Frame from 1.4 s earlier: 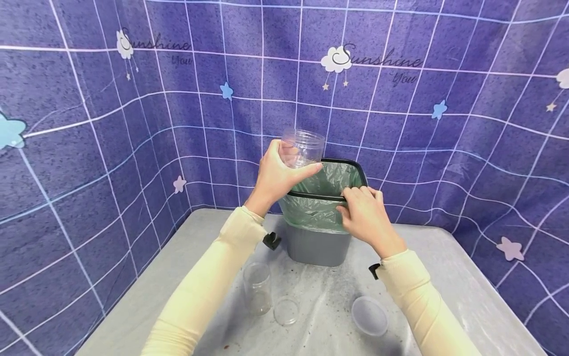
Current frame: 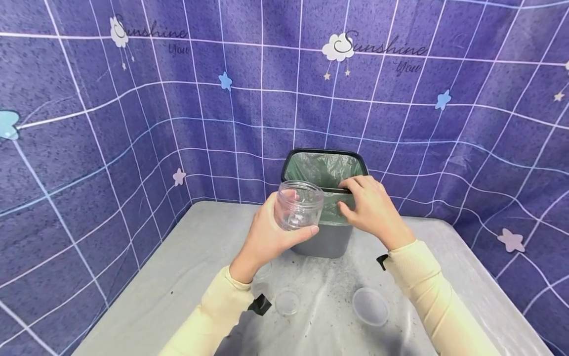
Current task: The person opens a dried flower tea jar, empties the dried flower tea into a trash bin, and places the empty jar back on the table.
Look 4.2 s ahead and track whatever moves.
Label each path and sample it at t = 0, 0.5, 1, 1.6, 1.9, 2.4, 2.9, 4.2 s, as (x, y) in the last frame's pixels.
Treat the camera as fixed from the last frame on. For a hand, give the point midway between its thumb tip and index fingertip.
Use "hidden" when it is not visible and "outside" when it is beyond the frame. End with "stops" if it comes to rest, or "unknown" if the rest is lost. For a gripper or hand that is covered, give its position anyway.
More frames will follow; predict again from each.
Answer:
clear plastic jar: (299, 207) (306, 219) (318, 238) (327, 260) (331, 268) (333, 280) (332, 288) (331, 294)
left hand: (299, 211) (304, 221) (315, 240) (322, 264) (326, 270) (327, 282) (325, 291) (319, 292)
right hand: (335, 195) (337, 194) (343, 196) (345, 198) (346, 199) (348, 201) (355, 206) (374, 220)

